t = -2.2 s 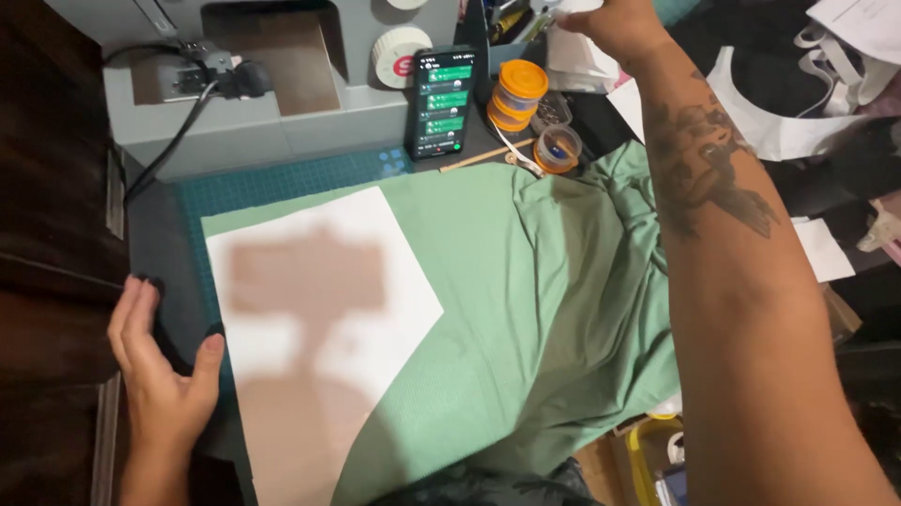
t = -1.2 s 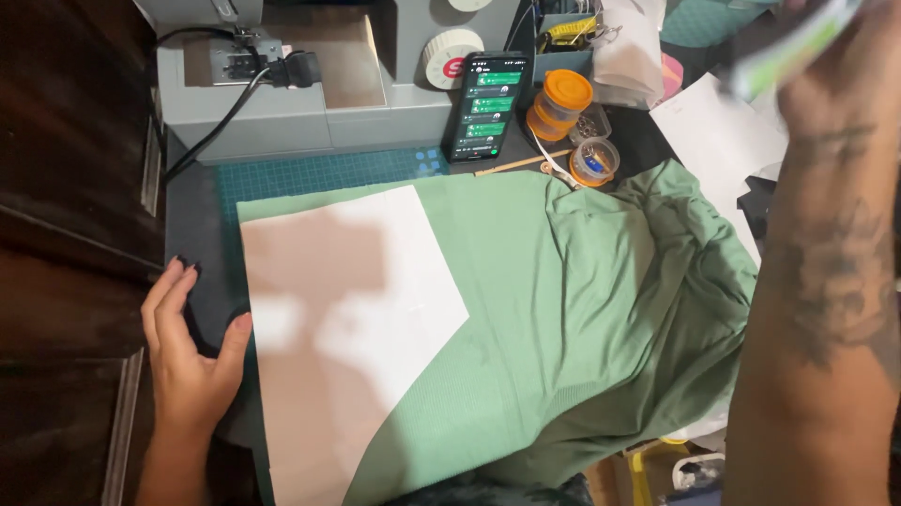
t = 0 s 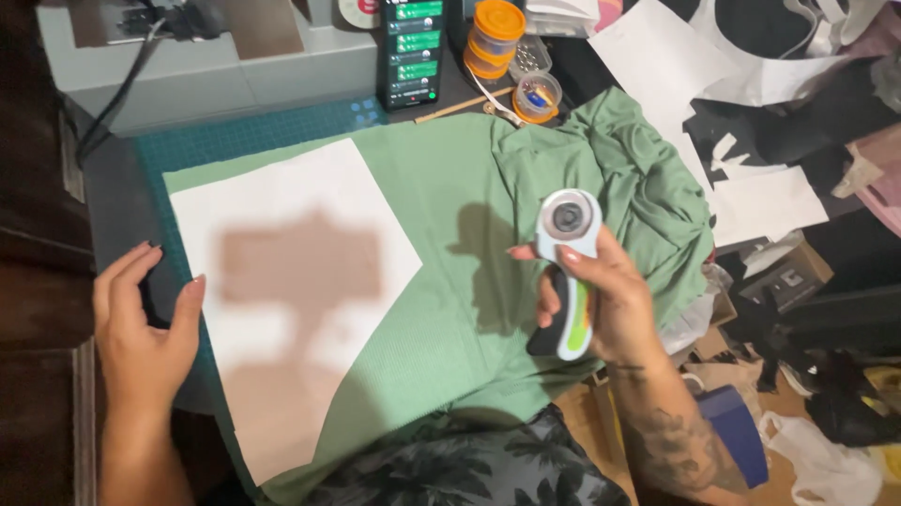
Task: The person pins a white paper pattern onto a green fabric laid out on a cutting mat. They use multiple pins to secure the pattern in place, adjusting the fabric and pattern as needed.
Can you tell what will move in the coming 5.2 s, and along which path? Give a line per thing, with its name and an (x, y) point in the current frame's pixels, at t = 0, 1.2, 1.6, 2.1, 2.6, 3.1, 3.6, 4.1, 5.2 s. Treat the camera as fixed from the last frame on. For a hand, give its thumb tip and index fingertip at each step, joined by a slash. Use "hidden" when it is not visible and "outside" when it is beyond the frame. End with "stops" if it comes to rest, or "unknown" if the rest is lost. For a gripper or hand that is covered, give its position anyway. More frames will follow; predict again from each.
rotary cutter with green and black handle: (569, 274) (543, 249) (540, 236) (576, 185) stops
small sewing pin: hidden hidden hidden hidden hidden hidden (547, 195) (393, 362) (463, 354)
left hand: (193, 284)/(154, 253) (191, 285)/(161, 259) (196, 286)/(167, 261) (198, 287)/(172, 263) (198, 289)/(174, 265) (199, 289)/(174, 265) (183, 327)/(179, 322) (385, 356)/(388, 348) (310, 347)/(328, 325)
right hand: (560, 258)/(549, 228) (522, 250)/(518, 227) (517, 250)/(533, 211) (550, 128)/(561, 120) (551, 89)/(558, 77) (550, 89)/(559, 94) (557, 186)/(552, 203) (398, 367)/(407, 375) (480, 373)/(479, 369)

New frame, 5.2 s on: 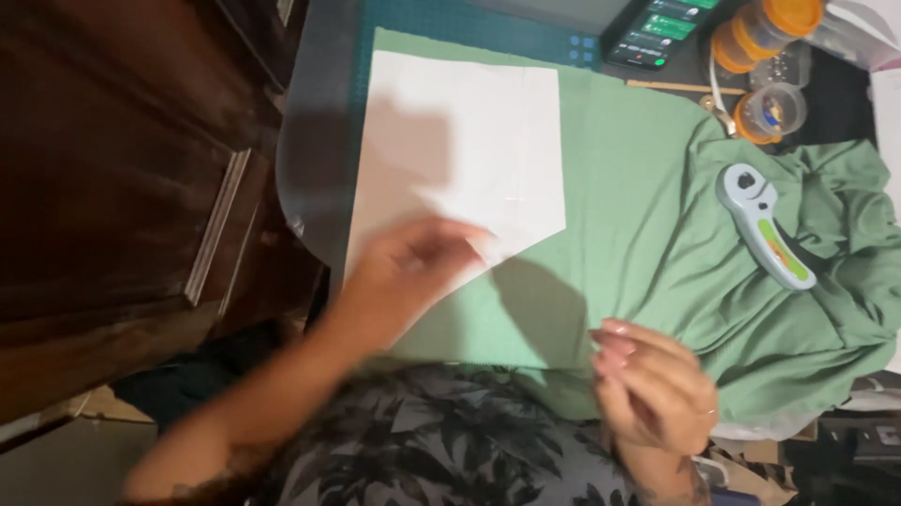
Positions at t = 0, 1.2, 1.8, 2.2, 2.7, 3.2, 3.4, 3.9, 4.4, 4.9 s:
small sewing pin: (597, 335) (561, 112) (554, 102) (552, 106) (554, 107) (554, 112) (554, 113) (554, 113) (554, 108) (554, 103)
left hand: (471, 253)/(487, 241) (547, 132)/(549, 94) (545, 134)/(549, 96) (544, 135)/(549, 97) (545, 133)/(550, 95) (544, 132)/(550, 90) (538, 123)/(550, 92) stops
right hand: (603, 360)/(612, 357) (577, 126)/(570, 119) (564, 110)/(560, 102) (564, 118)/(558, 111) (565, 113)/(559, 106) (561, 110)/(577, 112) (561, 112)/(574, 118) (557, 116)/(562, 116) (558, 111)/(560, 111) (556, 103)/(560, 104)

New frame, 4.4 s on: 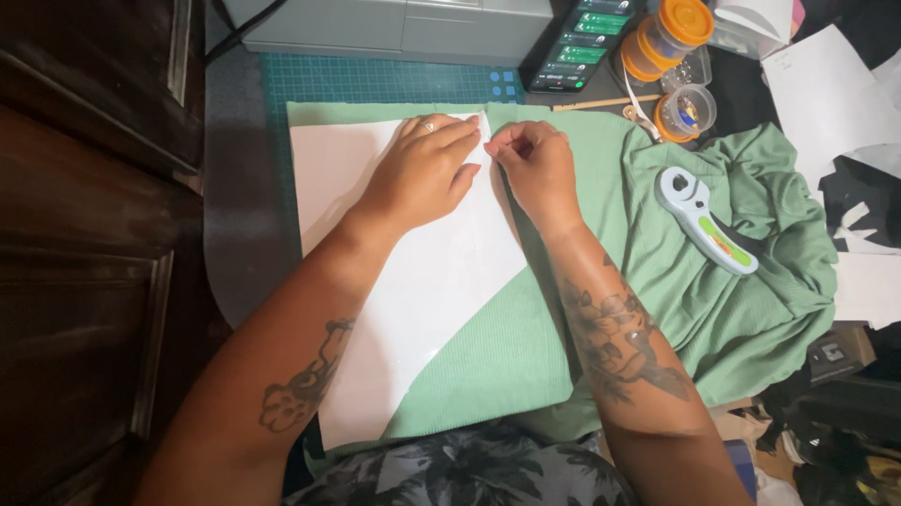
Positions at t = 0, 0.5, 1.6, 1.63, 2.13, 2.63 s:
left hand: (471, 167)/(483, 135) (470, 168)/(483, 136) (475, 163)/(479, 130) (475, 163)/(479, 130) (480, 164)/(468, 124) (287, 208)/(307, 213)
right hand: (491, 148)/(493, 148) (488, 143)/(492, 143) (489, 148)/(484, 140) (488, 149)/(484, 143) (483, 184)/(479, 150) (612, 152)/(664, 98)

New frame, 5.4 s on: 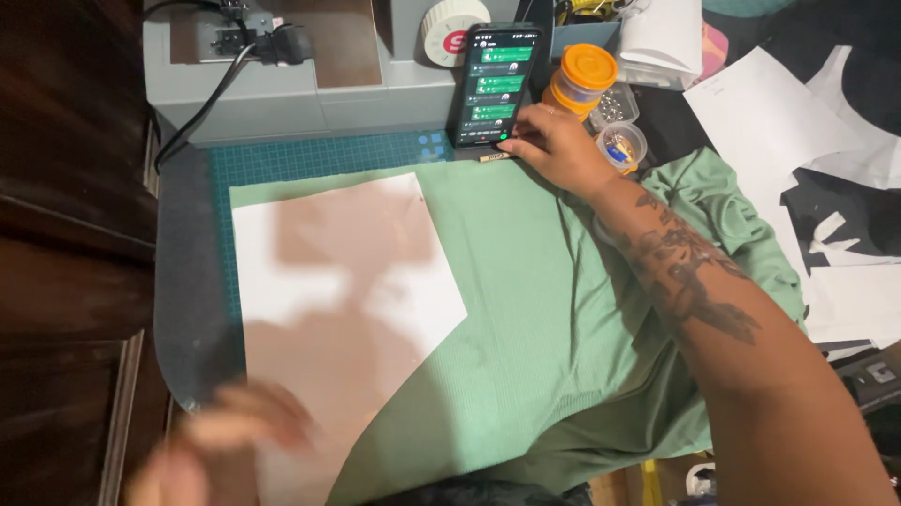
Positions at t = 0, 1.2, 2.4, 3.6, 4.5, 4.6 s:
left hand: (153, 418)/(262, 411) (125, 351)/(197, 365) (104, 387)/(194, 344) (110, 368)/(202, 350) (120, 362)/(209, 359) (123, 362)/(210, 359)
right hand: (503, 144)/(506, 124) (499, 144)/(513, 131) (502, 143)/(516, 131) (685, 253)/(694, 225) (621, 135)/(621, 138) (624, 132)/(628, 136)

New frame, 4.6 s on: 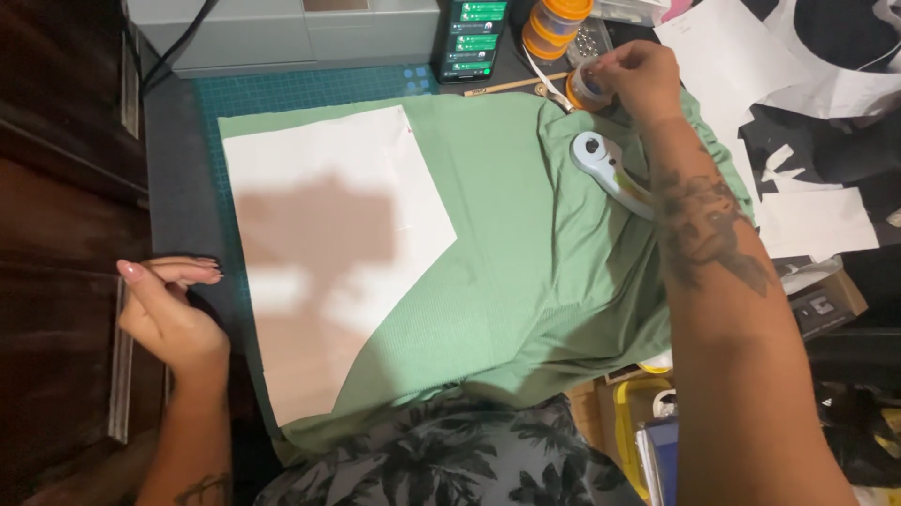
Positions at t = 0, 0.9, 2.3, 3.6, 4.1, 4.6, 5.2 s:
small sewing pin: hidden hidden hidden (375, 377) (372, 368) (381, 221) (257, 138)
left hand: (125, 271)/(208, 277) (133, 266)/(211, 279) (125, 264)/(205, 280) (357, 381)/(369, 378) (363, 371)/(371, 370) (259, 209)/(249, 181) (252, 199)/(240, 163)
right hand: (598, 66)/(602, 68) (613, 65)/(605, 56) (616, 62)/(611, 60) (392, 387)/(382, 377) (386, 378)/(377, 375) (385, 211)/(392, 213) (261, 136)/(254, 132)

